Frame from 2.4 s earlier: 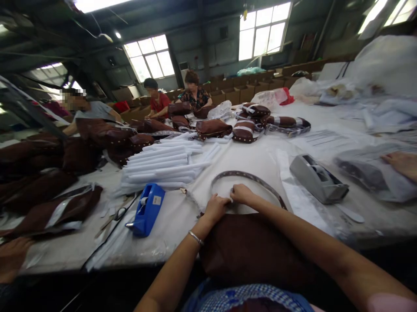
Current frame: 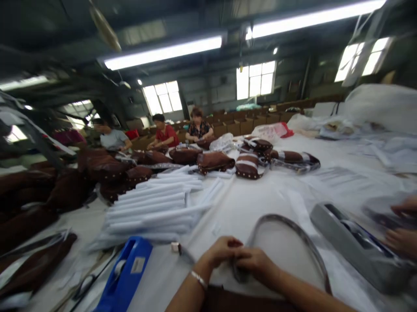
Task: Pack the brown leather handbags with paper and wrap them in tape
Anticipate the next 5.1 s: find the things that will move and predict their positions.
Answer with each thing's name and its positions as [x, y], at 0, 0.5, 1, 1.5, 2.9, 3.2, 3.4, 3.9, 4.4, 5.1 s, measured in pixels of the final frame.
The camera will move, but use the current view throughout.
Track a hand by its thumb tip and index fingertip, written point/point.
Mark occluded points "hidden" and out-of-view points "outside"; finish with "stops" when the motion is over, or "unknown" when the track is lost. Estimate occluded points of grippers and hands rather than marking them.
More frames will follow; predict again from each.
brown leather handbag with studded strap: [251, 303] outside outside outside outside outside outside outside outside outside
left hand: [244, 249]/[243, 244] [237, 254]/[239, 250] [241, 260]/[244, 244] [243, 253]/[239, 246] [242, 252]/[235, 247] [242, 251]/[236, 246] [242, 250]/[238, 246] [237, 249]/[233, 248] [238, 251]/[236, 251] [232, 251]/[232, 251]
right hand: [237, 259]/[232, 268] [232, 251]/[224, 248] [240, 251]/[229, 242] [239, 257]/[237, 241] [248, 268]/[240, 270] [251, 257]/[241, 259] [248, 249]/[240, 244] [241, 251]/[239, 253] [240, 251]/[236, 246] [240, 250]/[248, 257]

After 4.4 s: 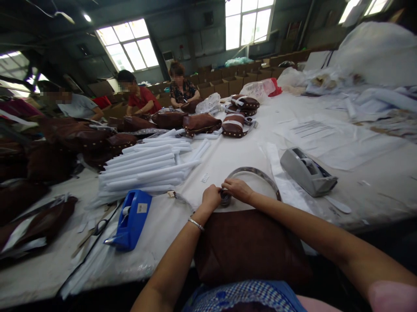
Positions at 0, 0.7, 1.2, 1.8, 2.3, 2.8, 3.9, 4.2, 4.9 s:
brown leather handbag with studded strap: [250, 244] [251, 246] [245, 223] [251, 247] [247, 246] [252, 249] [247, 248] [244, 246] [239, 246]
right hand: [225, 191]/[221, 188] [224, 190]/[231, 194] [222, 194]/[220, 193] [225, 195]/[230, 195] [221, 194]/[219, 194] [223, 193]/[229, 193] [226, 194]/[229, 195] [224, 194]/[225, 194] [224, 191]/[224, 193]

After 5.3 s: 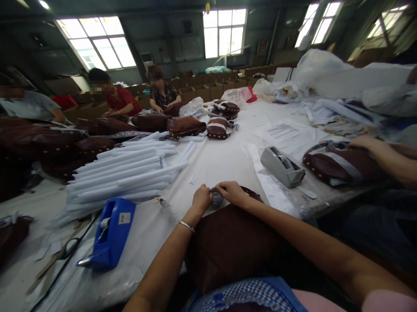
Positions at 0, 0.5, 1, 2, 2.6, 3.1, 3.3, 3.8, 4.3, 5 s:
brown leather handbag with studded strap: [235, 240] [227, 245] [226, 258] [240, 256] [243, 263] [239, 259] [238, 258] [235, 254] [231, 297] [215, 264]
left hand: [211, 192]/[209, 194] [211, 190]/[213, 189] [219, 205]/[217, 194] [167, 246]/[168, 241] [165, 236]/[174, 221] unknown
right hand: [215, 189]/[213, 193] [215, 181]/[214, 189] [223, 198]/[218, 198] [229, 208]/[227, 205] [235, 220]/[232, 212] unknown

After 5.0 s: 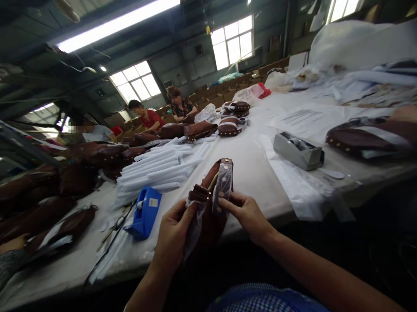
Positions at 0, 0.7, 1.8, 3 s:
left hand: [197, 203]/[196, 193] [199, 192]/[200, 183] [203, 192]/[195, 175] [197, 187]/[197, 187]
right hand: [220, 199]/[216, 197] [208, 192]/[202, 192] [205, 184]/[201, 182] [197, 195]/[198, 196]

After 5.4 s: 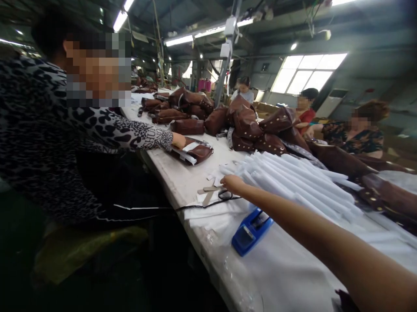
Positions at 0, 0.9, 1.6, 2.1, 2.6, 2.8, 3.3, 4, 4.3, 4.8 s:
tan paper strip: [213, 188] [258, 153] hidden hidden hidden hidden hidden hidden hidden hidden
right hand: [222, 188]/[222, 187] [268, 165]/[264, 166] unknown

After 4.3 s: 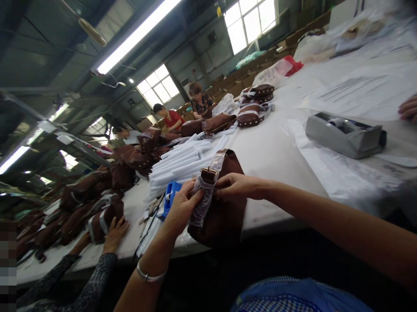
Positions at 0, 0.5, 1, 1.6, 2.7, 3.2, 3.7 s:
brown leather handbag with studded strap: [220, 204] [215, 209] [213, 211] [211, 215] [211, 212] [213, 208] [224, 196]
tan paper strip: [213, 190] [202, 185] [191, 180] [187, 188] [194, 192] [197, 198] [205, 200]
left hand: [206, 189]/[206, 183] [206, 189]/[208, 183] [208, 189]/[181, 171] [203, 192]/[181, 175] [198, 198]/[196, 191] [197, 199]/[199, 197] [203, 213]/[203, 192]
right hand: [212, 196]/[209, 196] [210, 194]/[205, 189] [210, 192]/[208, 188] [210, 193]/[208, 189] [207, 192]/[209, 188] [205, 198]/[208, 196] [206, 201]/[207, 199]

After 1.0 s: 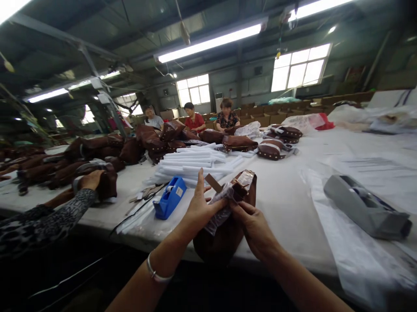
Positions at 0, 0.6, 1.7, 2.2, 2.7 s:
brown leather handbag with studded strap: [225, 221] [221, 224] [225, 221] [228, 219] [243, 212]
tan paper strip: [214, 183] [207, 188] [214, 195] [214, 202] [222, 207]
left hand: [227, 198]/[205, 171] [225, 199]/[203, 174] [221, 202]/[218, 195] [215, 203]/[217, 202] [217, 219]/[223, 199]
right hand: [231, 202]/[226, 197] [231, 203]/[227, 198] [228, 201]/[226, 197] [224, 206]/[223, 205] [225, 208]/[223, 207]

